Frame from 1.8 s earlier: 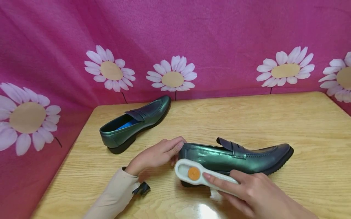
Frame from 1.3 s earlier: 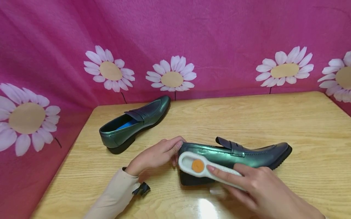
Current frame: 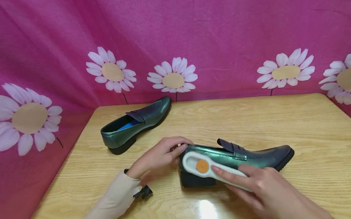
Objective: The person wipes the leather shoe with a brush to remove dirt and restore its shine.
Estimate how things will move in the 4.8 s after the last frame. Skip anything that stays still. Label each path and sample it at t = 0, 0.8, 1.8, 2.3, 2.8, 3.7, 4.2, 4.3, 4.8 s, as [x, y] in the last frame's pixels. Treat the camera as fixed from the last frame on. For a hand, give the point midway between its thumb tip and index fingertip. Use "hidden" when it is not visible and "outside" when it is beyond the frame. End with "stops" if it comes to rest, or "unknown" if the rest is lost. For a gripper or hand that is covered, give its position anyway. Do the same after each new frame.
green leather loafer: [235, 159] [233, 159] [234, 157] [233, 157] [235, 155] [236, 153] [235, 155] [236, 153] [235, 149]
white shoe brush with orange button: [213, 170] [213, 171] [215, 169] [215, 165] [219, 162] [221, 159] [220, 161] [222, 159] [226, 154]
right hand: [220, 177] [221, 179] [223, 178] [224, 175] [224, 173] [226, 168] [226, 171] [226, 170] [228, 165]

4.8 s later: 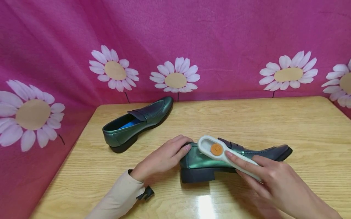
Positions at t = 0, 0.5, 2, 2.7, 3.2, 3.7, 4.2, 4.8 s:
green leather loafer: [236, 150] [236, 150] [233, 159] [225, 165] [240, 155] [231, 159] [237, 155] [227, 165]
white shoe brush with orange button: [228, 155] [227, 156] [218, 170] [233, 155] [237, 162] [221, 174] [229, 161] [236, 159]
right hand: [229, 166] [231, 166] [226, 176] [236, 165] [239, 172] [230, 178] [234, 171] [238, 170]

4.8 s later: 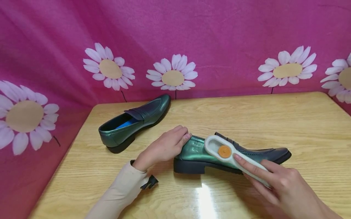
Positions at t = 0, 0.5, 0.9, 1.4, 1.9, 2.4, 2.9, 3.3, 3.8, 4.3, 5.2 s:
green leather loafer: [226, 164] [226, 166] [227, 165] [227, 163] [243, 156] [233, 153] [245, 156] [238, 153] [235, 153] [232, 156] [228, 159]
white shoe brush with orange button: [235, 158] [234, 160] [237, 159] [238, 158] [243, 166] [239, 172] [244, 167] [243, 170] [241, 171] [236, 177] [254, 161]
right hand: [237, 170] [238, 171] [240, 170] [240, 169] [246, 176] [245, 178] [249, 176] [247, 177] [248, 178] [244, 183] [256, 172]

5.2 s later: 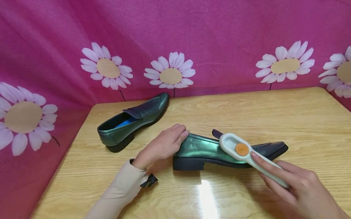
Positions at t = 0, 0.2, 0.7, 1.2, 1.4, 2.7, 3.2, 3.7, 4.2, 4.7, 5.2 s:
green leather loafer: [226, 156] [246, 151] [244, 151] [245, 151] [234, 150] [228, 155] [228, 155] [228, 155] [227, 156] [221, 157] [223, 157]
white shoe brush with orange button: [252, 157] [246, 162] [244, 164] [244, 164] [241, 168] [255, 156] [256, 156] [256, 156] [254, 158] [251, 162] [248, 163]
right hand: [254, 168] [248, 172] [247, 174] [247, 174] [247, 177] [256, 168] [257, 167] [257, 167] [256, 168] [254, 171] [253, 173]

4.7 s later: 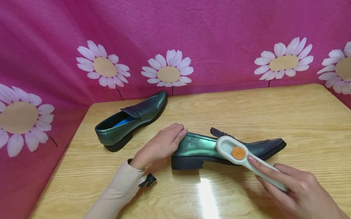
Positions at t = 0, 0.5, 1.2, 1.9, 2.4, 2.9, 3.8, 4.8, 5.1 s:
green leather loafer: [219, 156] [222, 155] [225, 155] [242, 149] [230, 149] [227, 147] [229, 150] stops
white shoe brush with orange button: [249, 160] [246, 162] [251, 156] [245, 163] [240, 169] [262, 155] [281, 147] [272, 158] [276, 157]
right hand: [253, 170] [251, 171] [252, 167] [251, 172] [247, 175] [265, 163] [279, 156] [274, 164] [277, 163]

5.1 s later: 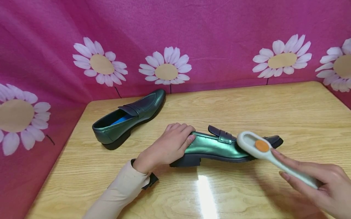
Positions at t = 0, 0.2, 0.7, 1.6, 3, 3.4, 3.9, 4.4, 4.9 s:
green leather loafer: [226, 148] [224, 148] [225, 148] [226, 148] [226, 147] [226, 147] [234, 163] [223, 139] [222, 142]
white shoe brush with orange button: [273, 155] [264, 167] [280, 160] [302, 143] [301, 143] [304, 140] [298, 141] [286, 144] [266, 156]
left hand: [196, 135] [197, 135] [196, 135] [196, 134] [196, 134] [196, 135] [197, 157] [195, 149] [196, 150]
right hand: [274, 161] [270, 173] [285, 162] [302, 147] [302, 145] [302, 142] [297, 142] [288, 147] [267, 159]

